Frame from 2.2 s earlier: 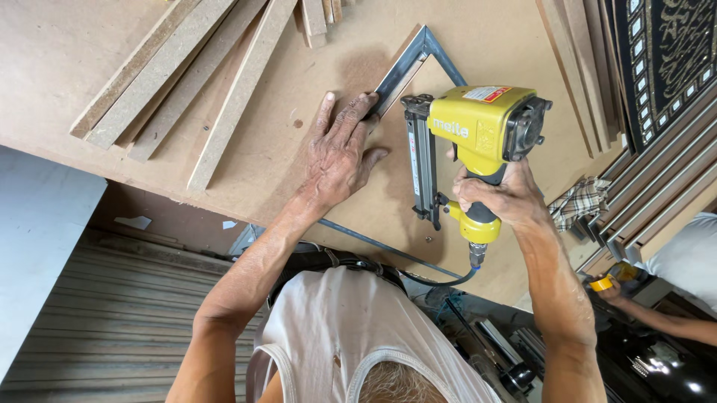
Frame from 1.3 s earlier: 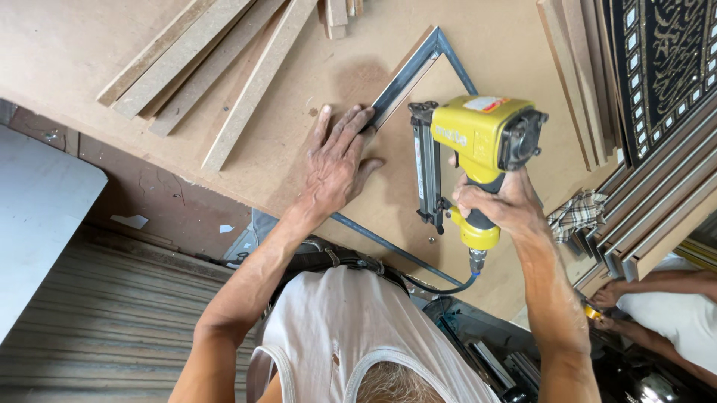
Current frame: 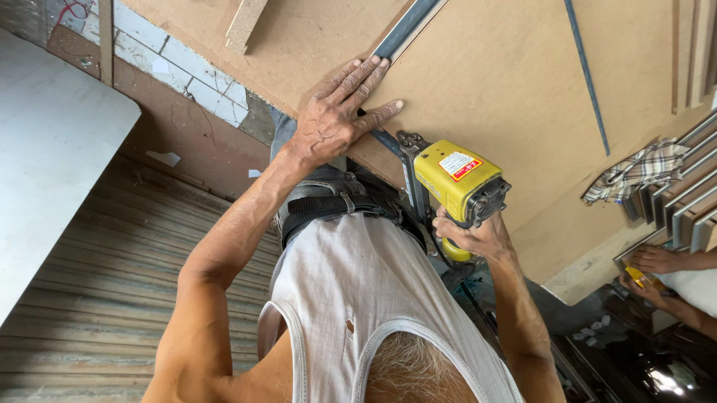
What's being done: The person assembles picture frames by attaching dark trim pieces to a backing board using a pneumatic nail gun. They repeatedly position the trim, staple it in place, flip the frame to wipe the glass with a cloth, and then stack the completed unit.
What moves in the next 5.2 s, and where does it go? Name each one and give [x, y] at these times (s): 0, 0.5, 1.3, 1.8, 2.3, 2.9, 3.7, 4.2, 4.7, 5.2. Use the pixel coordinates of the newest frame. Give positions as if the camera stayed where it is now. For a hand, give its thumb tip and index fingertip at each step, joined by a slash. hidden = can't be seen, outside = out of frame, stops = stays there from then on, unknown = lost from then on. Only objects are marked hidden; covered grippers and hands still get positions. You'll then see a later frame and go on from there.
yellow pneumatic nail gun: [451, 193] [432, 196] [453, 234] [471, 247] [481, 267] [482, 267] [554, 228] stops
dark picture frame with backing board: [493, 95] [493, 95] [493, 95] [493, 95] [493, 95] [493, 95] [494, 103] [507, 155] outside outside
left hand: [374, 120]/[404, 101] [361, 119]/[393, 102] [403, 156]/[433, 147] [408, 162]/[433, 146] [444, 194]/[462, 190] [443, 201]/[461, 194] outside outside outside [470, 198]/[481, 179]
right hand: [438, 223]/[444, 208] [416, 229]/[422, 221] [429, 255]/[434, 249] [440, 262]/[450, 245] [452, 278]/[464, 261] [454, 280]/[464, 263] [504, 184]/[528, 180] [459, 241]/[463, 237] [578, 251]/[573, 253] outside

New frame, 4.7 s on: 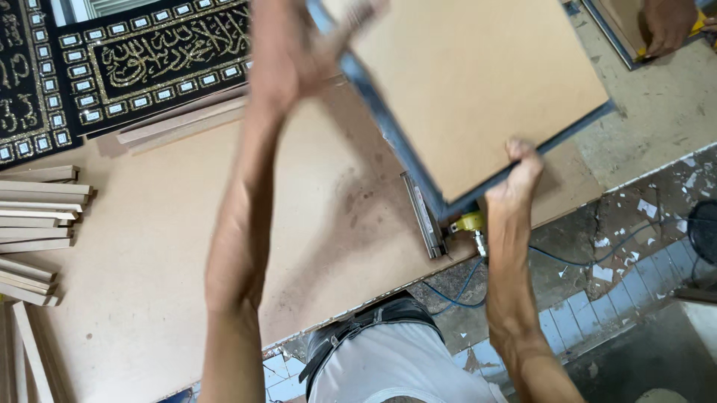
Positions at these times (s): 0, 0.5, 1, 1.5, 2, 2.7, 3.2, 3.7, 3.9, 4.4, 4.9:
dark picture frame with backing board: [459, 73] outside outside stops
dark picture frame with glass and white liner: hidden hidden hidden outside outside outside [234, 247] stops
plaid cloth: [401, 125] [401, 125] [401, 125] [401, 125] [401, 125] [401, 125] [401, 125] [364, 172] [301, 221] [299, 205] [330, 228]
left hand: [388, 84]/[381, 36] [342, 277]/[334, 258] [296, 292]/[287, 276] outside outside outside [138, 323]/[124, 308] [135, 291]/[108, 280] [134, 267]/[105, 257] [143, 266]/[120, 254] [131, 264]/[116, 253]
right hand: [518, 152]/[523, 155] outside [487, 41]/[485, 48] [17, 260]/[31, 257] outside [208, 224]/[211, 223] [351, 263]/[354, 250] [351, 189]/[352, 178] [297, 257]/[302, 238] [292, 247]/[290, 204] [290, 257]/[327, 228]

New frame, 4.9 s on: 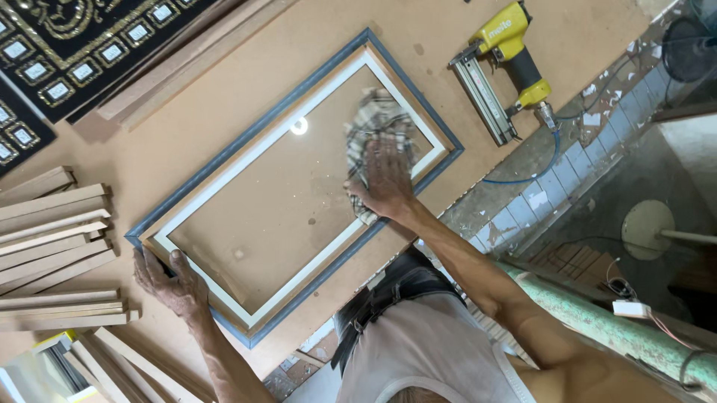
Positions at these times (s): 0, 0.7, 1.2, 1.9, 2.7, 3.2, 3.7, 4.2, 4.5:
black calligraphy panel with brown board back: [84, 34] [84, 34] [84, 34] [84, 34] [84, 34] [84, 34] outside [180, 108] [253, 166]
plaid cloth: [379, 146] [210, 235] [200, 241] [391, 126] [273, 218] outside stops
left hand: [176, 250]/[148, 245] [164, 251]/[143, 235] [170, 246]/[145, 229] [166, 251]/[144, 238] [166, 241]/[142, 232] [74, 107]/[21, 99] outside [5, 222]/outside [86, 259]/[118, 220]
right hand: [340, 190]/[365, 148] [242, 268]/[200, 231] [221, 280]/[204, 232] [377, 167]/[383, 113] [301, 229]/[276, 205] outside outside outside [382, 6]/[363, 21]

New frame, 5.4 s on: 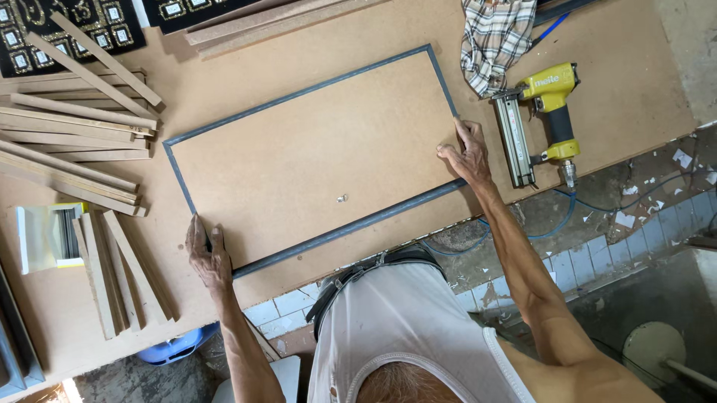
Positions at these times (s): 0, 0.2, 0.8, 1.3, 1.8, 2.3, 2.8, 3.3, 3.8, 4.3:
yellow pneumatic nail gun: [546, 114] [546, 114] [546, 114] [546, 114] [546, 114] [546, 114] [546, 114] [546, 114] [540, 117] [512, 162]
dark picture frame with glass and white liner: [323, 160] [323, 160] [323, 160] [323, 160] [323, 160] [323, 160] [323, 160] [317, 164] [309, 172] [309, 172]
black calligraphy panel with brown board back: [323, 160] [322, 161] [327, 159] [322, 163] [319, 163] [321, 163] [319, 164] [315, 166] [309, 172] [309, 172]
left hand: [217, 226]/[197, 218] [219, 225]/[196, 215] [199, 141]/[191, 128] [236, 209]/[188, 197] [270, 257]/[211, 237] [273, 260]/[218, 239] [344, 230]/[294, 178] [402, 99]/[365, 73] [436, 106]/[389, 70] [433, 97]/[395, 69]
right hand: [438, 151]/[455, 116] [438, 154]/[459, 116] [459, 185]/[467, 146] [421, 115]/[434, 62] [417, 101]/[422, 50] [416, 101]/[420, 44] [436, 179]/[458, 112] [438, 197]/[445, 142] [529, 134]/[529, 125] [535, 184]/[518, 158]

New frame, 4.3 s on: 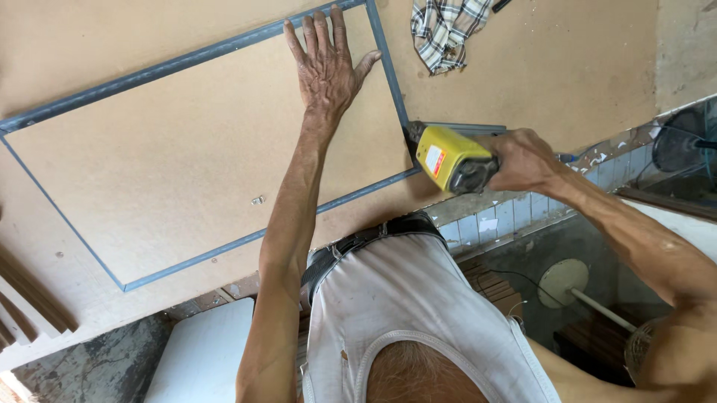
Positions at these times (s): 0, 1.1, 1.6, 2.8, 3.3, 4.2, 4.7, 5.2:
yellow pneumatic nail gun: [457, 157] [438, 95] [437, 85] [395, 25] [284, 64] [86, 107] [74, 110] outside
left hand: [381, 52]/[333, 6] [369, 48]/[339, 14] [375, 50]/[345, 18] [165, 92]/[143, 95] [163, 86]/[142, 95] [156, 130]/[100, 96] [163, 129]/[108, 90] [143, 174]/[98, 162]
right hand: [481, 174]/[468, 141] [469, 111]/[455, 81] [467, 107]/[456, 70] [416, 58]/[415, 42] [333, 103]/[322, 76] [188, 126]/[175, 101] [172, 126]/[165, 102] [110, 166]/[96, 148]

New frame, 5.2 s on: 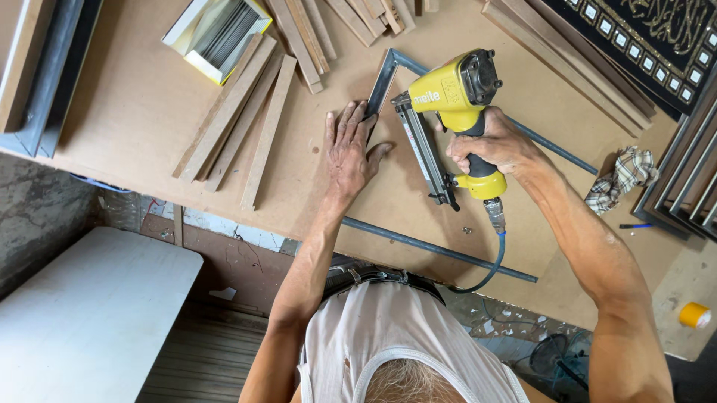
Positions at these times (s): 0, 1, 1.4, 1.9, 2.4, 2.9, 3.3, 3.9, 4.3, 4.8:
yellow pneumatic nail gun: [455, 121] [424, 178] [421, 176] [432, 220] [430, 247] [429, 256] [475, 289] [486, 292] [493, 301] [532, 311]
left hand: [390, 147]/[372, 113] [366, 193]/[350, 172] [368, 190]/[352, 166] [368, 199]/[363, 172] [358, 200]/[370, 188] [363, 207]/[378, 196] [389, 219]/[403, 207] [425, 239]/[443, 226] [425, 240]/[444, 229] [459, 254]/[481, 246]
right hand: [453, 154]/[442, 131] [428, 207]/[418, 189] [422, 207]/[413, 187] [429, 251]/[423, 229] [423, 276]/[418, 253] [418, 283]/[418, 260] [458, 312]/[460, 289] [470, 314]/[472, 292] [480, 324]/[480, 302] [521, 331]/[521, 311]

